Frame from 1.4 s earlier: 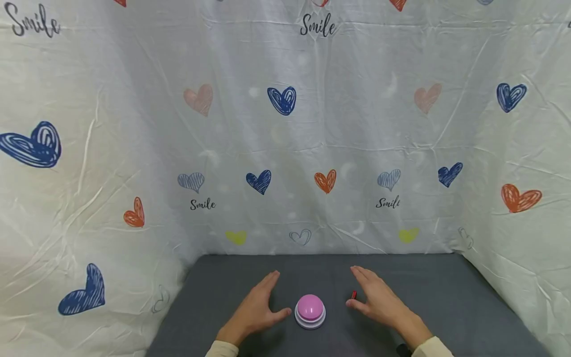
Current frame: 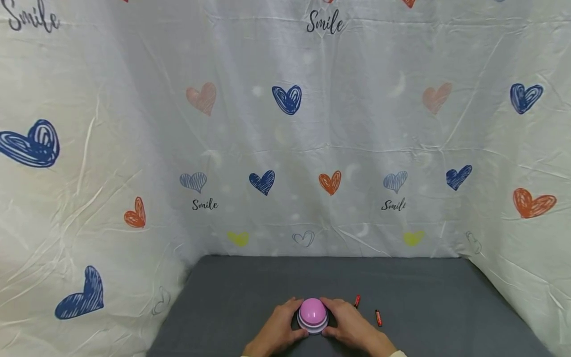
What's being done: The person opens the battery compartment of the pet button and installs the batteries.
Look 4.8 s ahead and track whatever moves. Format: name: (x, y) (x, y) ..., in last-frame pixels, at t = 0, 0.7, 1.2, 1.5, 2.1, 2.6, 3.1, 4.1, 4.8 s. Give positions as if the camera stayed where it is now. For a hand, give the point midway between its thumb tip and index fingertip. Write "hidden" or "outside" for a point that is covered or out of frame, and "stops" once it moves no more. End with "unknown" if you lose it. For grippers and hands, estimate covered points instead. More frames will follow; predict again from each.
pink and white pet button: (312, 315) (314, 302) (315, 284) (316, 279) (316, 282) (319, 292) (321, 306) (323, 321) (322, 322)
white battery cover: hidden hidden hidden hidden (315, 279) (319, 283) (321, 296) (323, 312) hidden
left hand: (291, 313) (291, 299) (289, 281) (288, 278) (287, 274) (290, 280) (292, 296) (295, 314) (294, 314)
right hand: (303, 311) (304, 297) (307, 281) (309, 276) (309, 276) (313, 289) (316, 305) (319, 321) (305, 306)

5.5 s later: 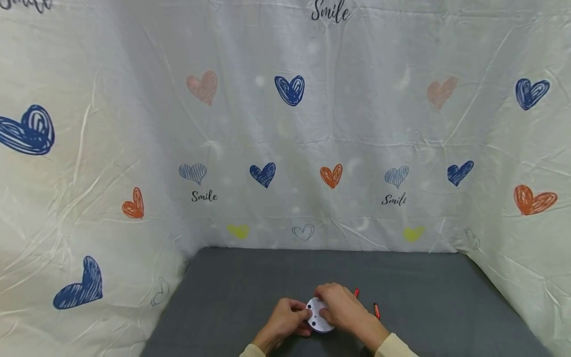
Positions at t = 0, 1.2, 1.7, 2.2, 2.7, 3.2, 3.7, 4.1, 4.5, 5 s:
white battery cover: hidden hidden hidden hidden hidden hidden (322, 306) (322, 305) (348, 284) (391, 289)
right hand: (302, 301) (300, 302) (300, 303) (301, 303) (301, 303) (301, 303) (299, 299) (302, 293) (328, 276) (367, 280)

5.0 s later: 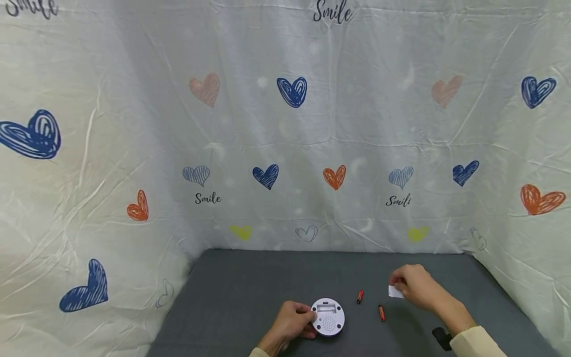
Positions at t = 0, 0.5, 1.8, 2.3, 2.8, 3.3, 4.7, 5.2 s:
white battery cover: (396, 291) (411, 311) (410, 317) stops
red and black battery: (382, 313) (382, 313) (382, 313) (382, 313) (382, 314) (379, 314) (352, 290) (339, 295)
right hand: (371, 282) (386, 300) (370, 300) (365, 306) (360, 307) (357, 311) (331, 289) (321, 292)

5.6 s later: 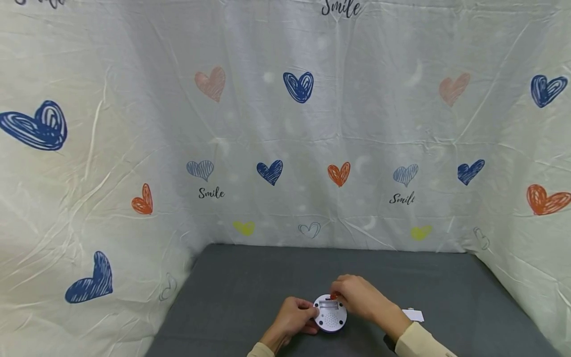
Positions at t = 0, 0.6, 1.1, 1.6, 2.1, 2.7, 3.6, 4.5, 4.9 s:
right hand: (316, 293) (313, 298) (308, 299) (312, 293) (322, 288) (319, 295) (318, 299) (319, 298) (329, 278)

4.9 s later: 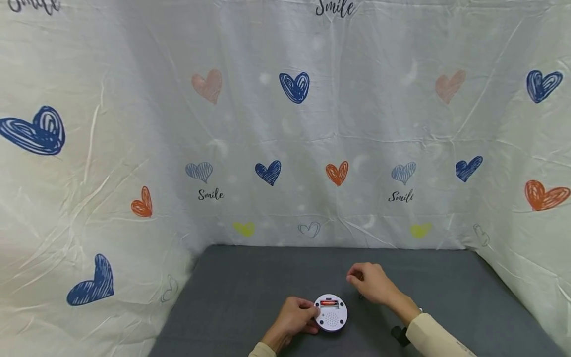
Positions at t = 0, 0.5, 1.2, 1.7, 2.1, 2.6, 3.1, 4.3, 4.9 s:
red and black battery: (363, 290) (363, 290) hidden hidden (351, 282) (338, 282) (325, 294) (325, 306) (329, 308)
right hand: (329, 277) (340, 275) (343, 291) (340, 288) (332, 281) (319, 280) (307, 292) (307, 301) (311, 294)

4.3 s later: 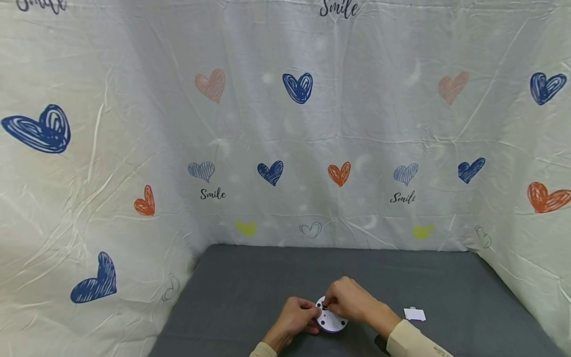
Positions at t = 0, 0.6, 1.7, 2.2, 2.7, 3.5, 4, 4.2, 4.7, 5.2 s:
white battery cover: (415, 314) (415, 314) (415, 314) (415, 314) (415, 314) (415, 314) (411, 311) (411, 311) (396, 300) (367, 289)
right hand: (309, 302) (312, 294) (312, 300) (327, 289) (361, 283) (385, 302) (390, 308) (389, 308) (373, 298) (346, 286)

